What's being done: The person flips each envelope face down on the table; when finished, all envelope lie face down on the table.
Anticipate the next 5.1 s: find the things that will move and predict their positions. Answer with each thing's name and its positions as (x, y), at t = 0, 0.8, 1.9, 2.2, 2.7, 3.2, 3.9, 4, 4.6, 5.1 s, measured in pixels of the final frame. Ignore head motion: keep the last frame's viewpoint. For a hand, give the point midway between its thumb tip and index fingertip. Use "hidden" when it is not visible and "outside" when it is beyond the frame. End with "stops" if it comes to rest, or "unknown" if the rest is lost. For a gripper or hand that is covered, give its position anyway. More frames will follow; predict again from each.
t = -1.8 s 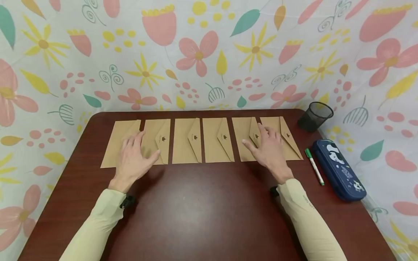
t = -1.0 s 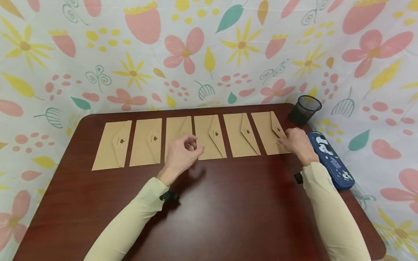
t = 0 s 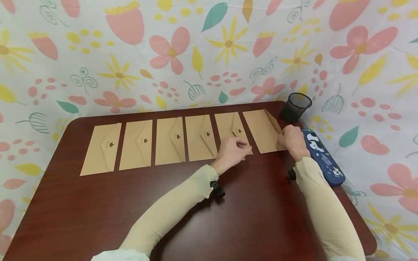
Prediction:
brown paper envelope: (265, 130) (268, 127) (261, 123) (264, 120) (264, 118) (256, 115) (265, 119) (265, 120) (264, 128) (264, 128)
left hand: (256, 147) (268, 139) (264, 136) (264, 134) (278, 125) (270, 128) (267, 131) (267, 132) (266, 143) (267, 144)
right hand: (289, 142) (301, 137) (284, 134) (285, 132) (278, 129) (269, 137) (285, 130) (285, 131) (283, 139) (284, 142)

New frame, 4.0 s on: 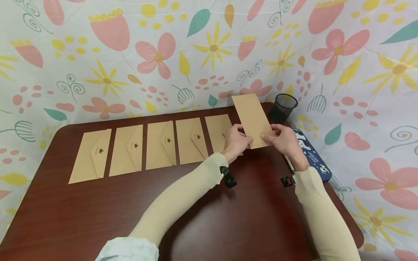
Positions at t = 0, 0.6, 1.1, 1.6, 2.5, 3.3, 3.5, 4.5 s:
brown paper envelope: (253, 120) (253, 128) stops
brown paper envelope: (220, 133) (220, 133) (220, 133) (220, 133) (223, 135) (226, 132) (226, 133) (229, 130)
left hand: (255, 132) (256, 144) (257, 145) (258, 134) (225, 142) (223, 139) (224, 140) (227, 144)
right hand: (272, 131) (272, 139) (273, 142) (267, 136) (246, 152) (255, 145) (254, 145) (247, 135)

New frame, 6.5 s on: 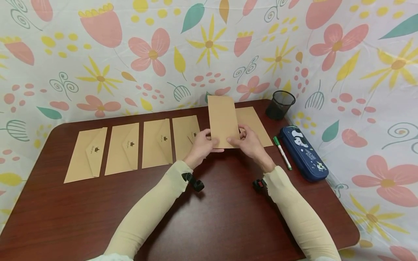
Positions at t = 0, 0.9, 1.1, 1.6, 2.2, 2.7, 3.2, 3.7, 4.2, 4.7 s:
brown paper envelope: (223, 122) (222, 131) stops
left hand: (226, 135) (222, 148) (222, 149) (222, 148) (206, 134) (197, 138) (191, 139) (186, 138) (188, 141) (189, 143)
right hand: (240, 131) (241, 141) (241, 143) (242, 145) (215, 145) (208, 153) (213, 151) (216, 147) (217, 147) (213, 141)

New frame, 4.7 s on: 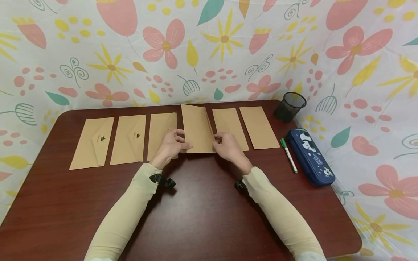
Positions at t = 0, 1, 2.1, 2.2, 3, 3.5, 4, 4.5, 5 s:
left hand: (195, 139) (198, 137) (207, 135) (204, 134) (192, 131) (191, 135) (193, 142) (194, 146) (196, 136)
right hand: (220, 138) (214, 136) (203, 138) (203, 138) (212, 138) (214, 138) (215, 139) (216, 145) (210, 137)

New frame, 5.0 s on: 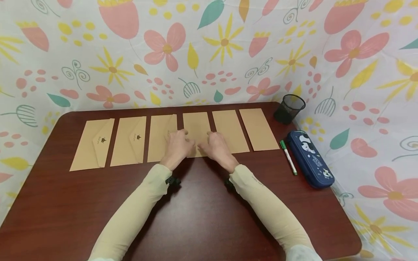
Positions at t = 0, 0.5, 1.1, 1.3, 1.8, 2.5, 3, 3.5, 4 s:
left hand: (196, 138) (180, 133) (164, 136) (161, 137) (157, 141) (159, 140) (160, 141) stops
right hand: (210, 139) (188, 148) (178, 152) (179, 151) (187, 151) (188, 147) (187, 140) (183, 140) (182, 139)

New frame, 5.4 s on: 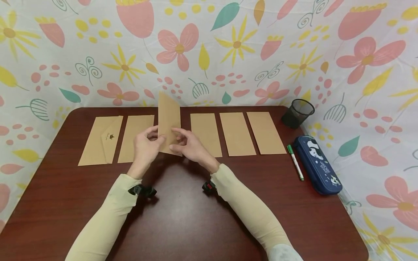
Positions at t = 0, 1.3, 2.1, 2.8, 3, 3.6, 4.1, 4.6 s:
brown paper envelope: (169, 124) (171, 136) stops
left hand: (170, 131) (165, 141) (165, 148) (151, 132) (144, 131) (137, 134) (131, 138) (133, 138)
right hand: (177, 137) (189, 151) (190, 152) (163, 147) (155, 153) (152, 152) (158, 152) (161, 150)

